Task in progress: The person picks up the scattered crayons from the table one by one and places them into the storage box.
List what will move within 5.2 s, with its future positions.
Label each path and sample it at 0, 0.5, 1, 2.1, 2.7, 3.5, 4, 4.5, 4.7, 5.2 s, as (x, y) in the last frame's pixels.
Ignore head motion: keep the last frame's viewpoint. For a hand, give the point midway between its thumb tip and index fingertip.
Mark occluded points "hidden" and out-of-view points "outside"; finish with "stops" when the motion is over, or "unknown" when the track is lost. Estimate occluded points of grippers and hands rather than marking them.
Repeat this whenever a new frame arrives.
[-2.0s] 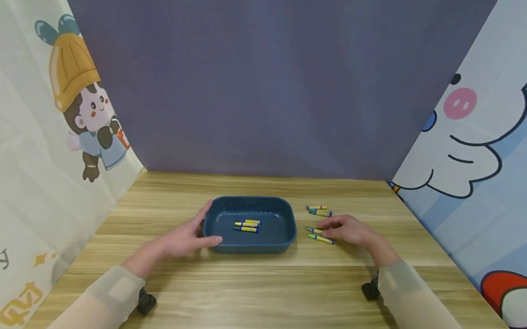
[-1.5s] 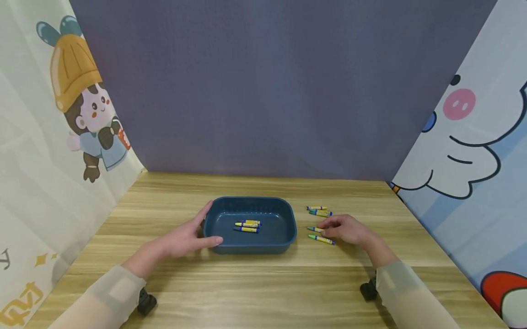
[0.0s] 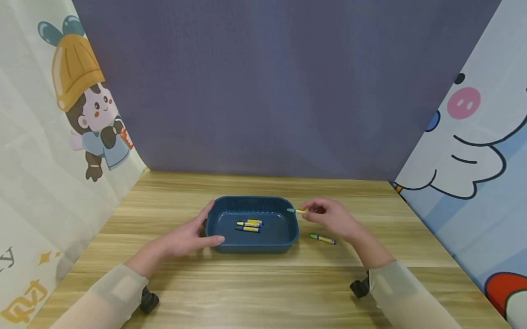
gray-green crayon with yellow wrapper: (300, 211) (275, 213) (259, 219) (251, 232) stops
right hand: (304, 215) (280, 216) (262, 221) (257, 234) (258, 235) (261, 217) (293, 206) (321, 223) (324, 230) (329, 239)

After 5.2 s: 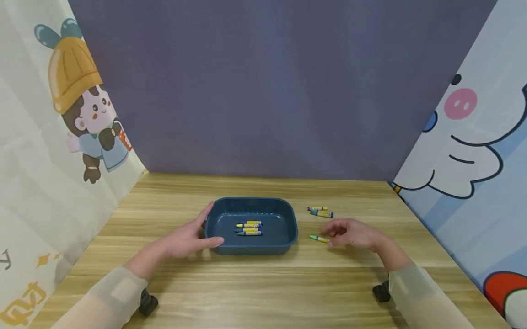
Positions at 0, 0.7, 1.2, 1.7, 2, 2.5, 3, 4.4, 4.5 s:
light green crayon with yellow wrapper: (323, 239) (322, 239) (322, 239) (321, 238) (322, 239) (323, 239) (322, 236) (261, 218) (258, 220)
right hand: (328, 240) (326, 243) (326, 243) (326, 243) (327, 243) (327, 242) (326, 237) (268, 221) (265, 224)

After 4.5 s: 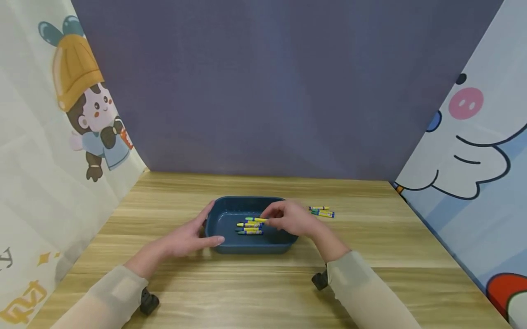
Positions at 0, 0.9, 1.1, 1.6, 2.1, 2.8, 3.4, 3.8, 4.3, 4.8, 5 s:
light green crayon with yellow wrapper: (259, 219) (251, 235) stops
right hand: (266, 223) (259, 236) (260, 236) (261, 237) (262, 237) (265, 221) (312, 207) (328, 212) (330, 217) stops

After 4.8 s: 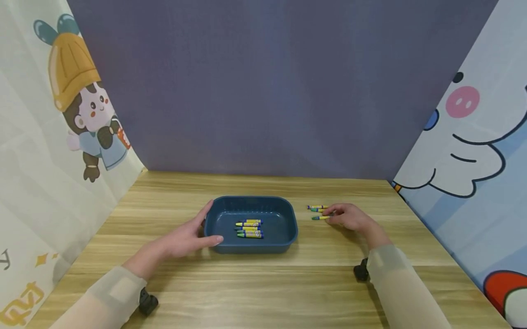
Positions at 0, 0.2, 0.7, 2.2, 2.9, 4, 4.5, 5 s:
dark green crayon with yellow wrapper: (324, 218) (323, 218) (325, 218) (296, 206) (269, 208) (253, 216) stops
right hand: (328, 219) (327, 220) (329, 221) (299, 209) (273, 211) (259, 218) stops

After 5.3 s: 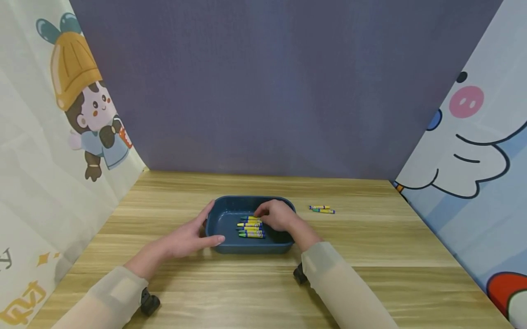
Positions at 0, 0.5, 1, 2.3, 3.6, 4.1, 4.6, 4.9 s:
right hand: (259, 219) (259, 217) (259, 209) (325, 203) (329, 214) stops

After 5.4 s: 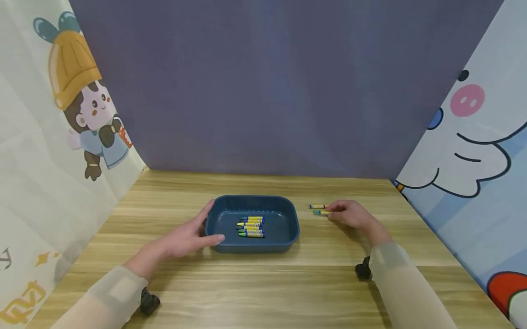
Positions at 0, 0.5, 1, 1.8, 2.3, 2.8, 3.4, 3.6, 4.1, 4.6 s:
teal crayon with yellow wrapper: (324, 212) (318, 206) (290, 200) (253, 212) (249, 222) stops
right hand: (330, 214) (322, 208) (298, 204) (259, 215) (255, 223) (256, 226) (255, 223) (256, 223) (257, 220) (256, 217)

